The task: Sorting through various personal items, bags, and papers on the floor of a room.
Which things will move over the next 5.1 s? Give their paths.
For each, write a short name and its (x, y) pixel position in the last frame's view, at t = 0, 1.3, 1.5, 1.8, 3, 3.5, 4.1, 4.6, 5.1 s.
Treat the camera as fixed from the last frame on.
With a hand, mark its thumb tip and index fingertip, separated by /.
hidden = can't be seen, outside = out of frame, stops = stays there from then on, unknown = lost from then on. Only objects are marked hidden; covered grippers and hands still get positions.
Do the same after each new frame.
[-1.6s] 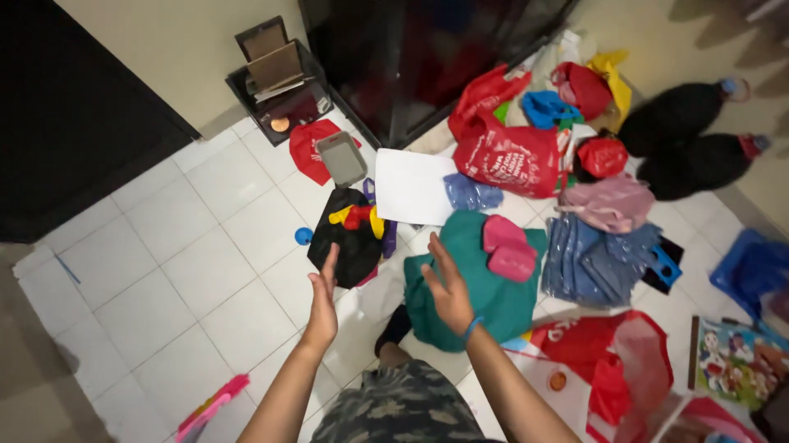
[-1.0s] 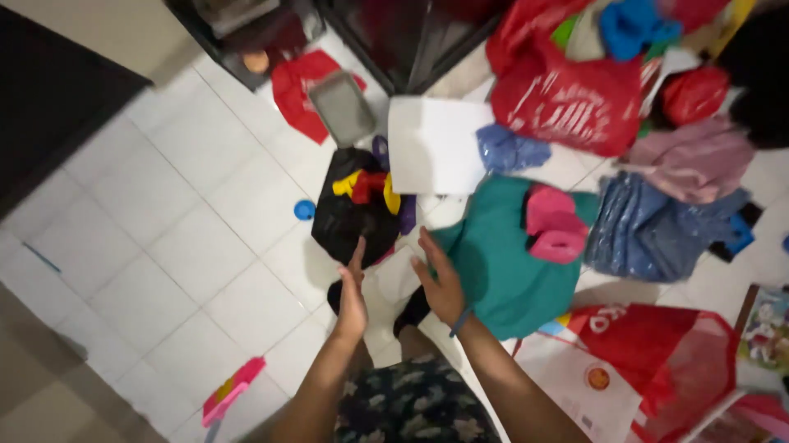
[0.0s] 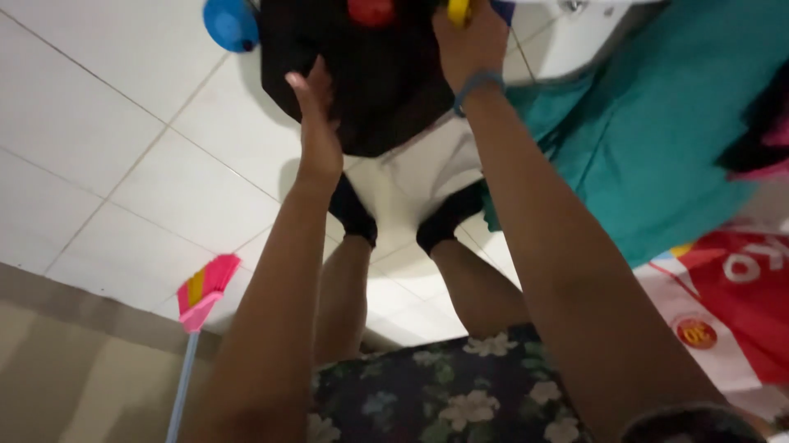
yellow and red plastic toy: (385, 10) (458, 252) outside hidden hidden outside outside outside outside
round blue toy with black base: (231, 22) (232, 191) hidden hidden hidden hidden outside outside outside
left hand: (291, 89)/(319, 55) (236, 175)/(215, 122) unknown
right hand: (438, 11)/(454, 4) (523, 270)/(519, 237) (595, 404)/(594, 337) outside outside outside outside outside outside

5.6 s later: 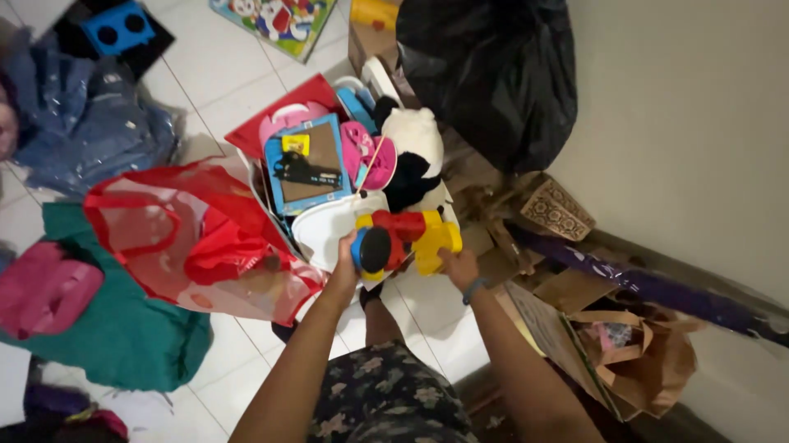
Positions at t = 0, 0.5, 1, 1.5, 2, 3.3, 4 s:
yellow and red plastic toy: (409, 237) (415, 219) (417, 220) (421, 221) (423, 306) stops
round blue toy with black base: (371, 249) (373, 211) (370, 207) (310, 220) (299, 204) (318, 239) (318, 239)
left hand: (348, 233)/(370, 234) (349, 199)/(376, 196) (348, 197)/(374, 192) (295, 217)/(310, 213) (310, 207)/(278, 201) outside/(138, 429) outside
right hand: (441, 249)/(437, 250) (438, 220)/(438, 218) (439, 219)/(453, 211) (446, 217)/(461, 206) (401, 200)/(410, 183) outside/(197, 414) outside

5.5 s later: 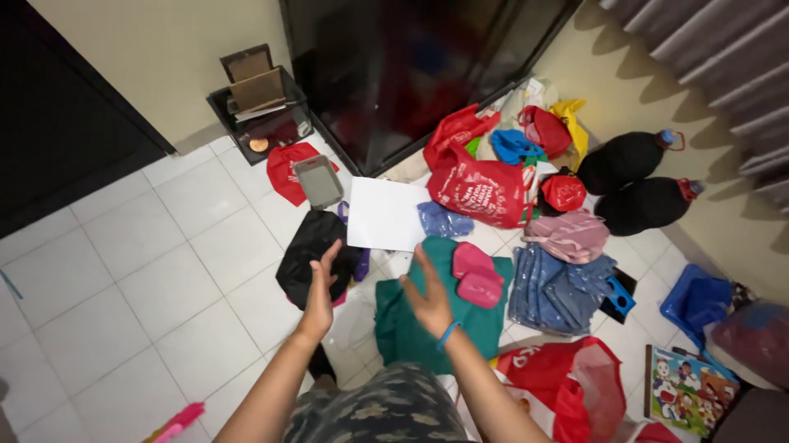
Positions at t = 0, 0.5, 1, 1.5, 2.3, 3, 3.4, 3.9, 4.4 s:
large white paper sheet: (387, 214) (387, 214) (387, 214) (402, 244) (353, 274) (340, 240) (337, 210) (355, 142) (344, 161)
left hand: (312, 262)/(338, 240) (297, 282)/(321, 268) (334, 290)/(348, 284) (329, 288)/(342, 284) (344, 292)/(326, 303) (259, 196)/(295, 223) (240, 173)/(239, 129) (262, 182)/(244, 141) (230, 165)/(238, 151)
right hand: (403, 276)/(419, 247) (370, 296)/(385, 269) (382, 302)/(382, 295) (406, 242)/(399, 241) (387, 297)/(389, 288) (409, 264)/(396, 261) (438, 255)/(426, 223) (458, 186)/(474, 150) (437, 199)/(456, 174)

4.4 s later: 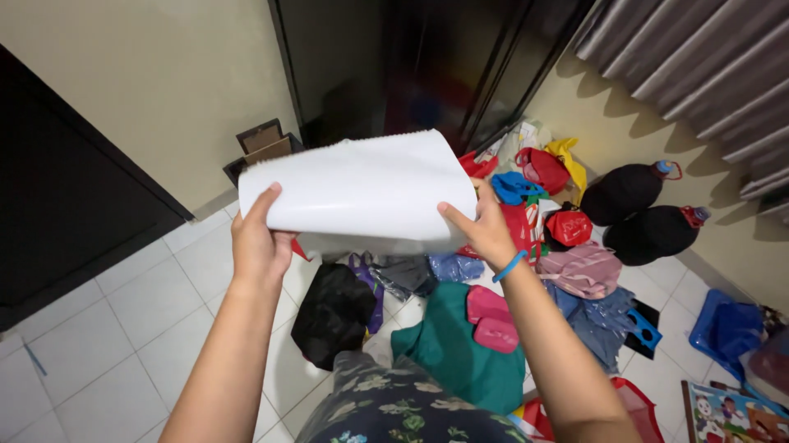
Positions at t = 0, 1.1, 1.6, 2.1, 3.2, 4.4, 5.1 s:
large white paper sheet: (357, 193) (396, 253) (390, 232) (387, 260) (276, 280) (140, 312) (208, 273)
left hand: (272, 188)/(275, 181) (386, 206)/(372, 203) (394, 225)/(332, 208) (390, 226)/(352, 197) (220, 266)/(206, 228) (110, 296)/(107, 281) (163, 259)/(151, 245)
right hand: (442, 207)/(455, 186) (380, 277)/(378, 205) (400, 210)/(395, 191) (390, 197)/(366, 186) (253, 310)/(246, 236) (109, 340)/(132, 247) (233, 237)/(201, 247)

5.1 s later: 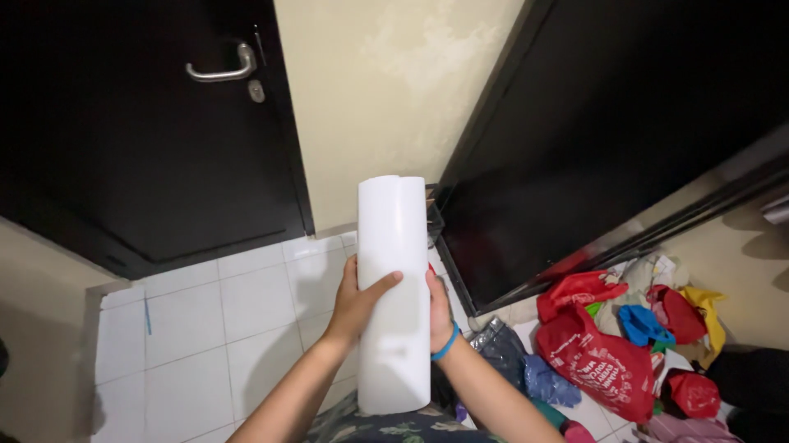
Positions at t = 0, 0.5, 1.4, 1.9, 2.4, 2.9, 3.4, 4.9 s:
large white paper sheet: (393, 293) (417, 294) (424, 267) (437, 250) (434, 278) (430, 300) (430, 274) (434, 281)
left hand: (397, 274)/(376, 255) (434, 282)/(417, 252) (402, 203)/(377, 166) (406, 211)/(396, 211) (397, 205)/(396, 189) (397, 230)/(391, 211) (430, 281)/(419, 237) (436, 270)/(406, 243)
right hand: (429, 271)/(393, 268) (452, 264)/(414, 253) (441, 241)/(469, 227) (460, 229)/(472, 221) (460, 228)/(466, 214) (458, 244)/(458, 244) (442, 285)/(463, 240) (453, 266)/(469, 268)

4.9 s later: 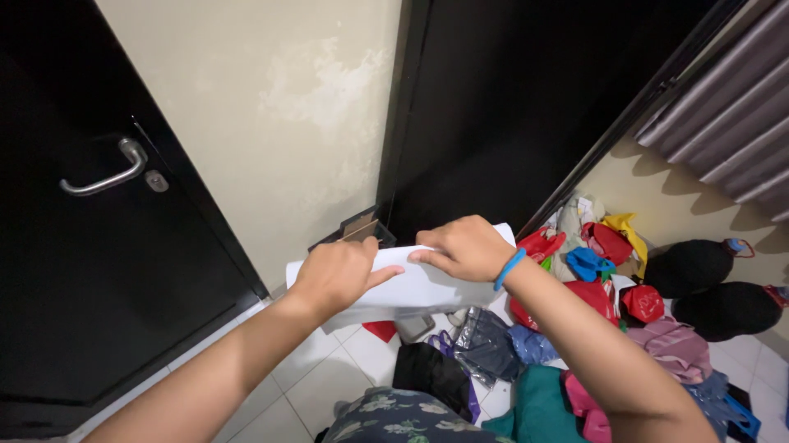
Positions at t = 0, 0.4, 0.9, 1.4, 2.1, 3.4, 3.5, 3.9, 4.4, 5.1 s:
large white paper sheet: (401, 281) (392, 319) (389, 359) (386, 355) (388, 387) (391, 385) (390, 385) (381, 392) (385, 386) (365, 403)
left hand: (399, 270)/(362, 257) (387, 314)/(358, 306) (364, 392)/(369, 359) (362, 378)/(374, 361) (358, 418)/(364, 401) (369, 418)/(361, 386) (375, 415)/(362, 380) (372, 409)/(367, 398) (378, 410)/(372, 388) (367, 411)/(385, 408)
right hand: (413, 260)/(427, 258) (413, 295)/(413, 280) (412, 365)/(406, 342) (418, 348)/(410, 333) (418, 415)/(407, 378) (407, 371)/(399, 376) (408, 373)/(398, 382) (399, 398)/(392, 381) (413, 391)/(420, 387) (409, 410)/(397, 375)

